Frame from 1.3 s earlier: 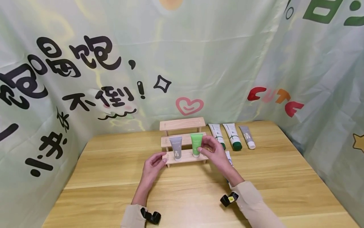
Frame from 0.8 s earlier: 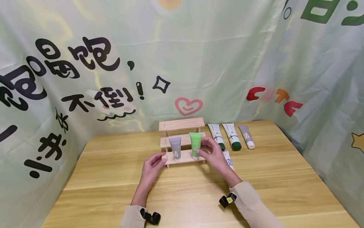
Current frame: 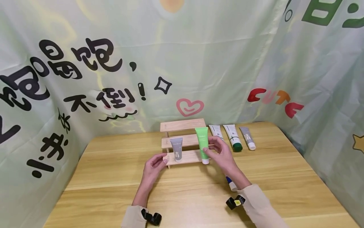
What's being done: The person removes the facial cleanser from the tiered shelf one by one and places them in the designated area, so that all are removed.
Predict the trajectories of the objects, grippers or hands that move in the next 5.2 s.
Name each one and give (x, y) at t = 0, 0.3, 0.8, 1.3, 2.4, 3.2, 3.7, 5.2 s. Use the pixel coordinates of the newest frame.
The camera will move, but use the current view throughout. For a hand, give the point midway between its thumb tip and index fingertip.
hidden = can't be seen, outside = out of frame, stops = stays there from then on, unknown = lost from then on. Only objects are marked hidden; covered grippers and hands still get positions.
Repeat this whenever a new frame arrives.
light green cleanser tube: (203, 144) (213, 147) (223, 150) (233, 155) (244, 168) stops
right hand: (208, 145) (218, 147) (229, 147) (239, 152) (248, 163) (250, 165) (252, 160) (195, 148)

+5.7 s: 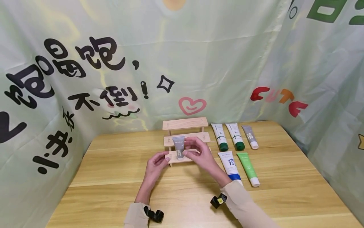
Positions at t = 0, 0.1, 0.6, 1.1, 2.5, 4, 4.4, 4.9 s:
gray cleanser tube: (179, 146) (179, 146) (179, 146) (181, 147) (216, 152) (262, 164) (262, 167) (262, 168)
right hand: (187, 147) (186, 147) (184, 148) (187, 147) (222, 150) (265, 157) (266, 160) (267, 162)

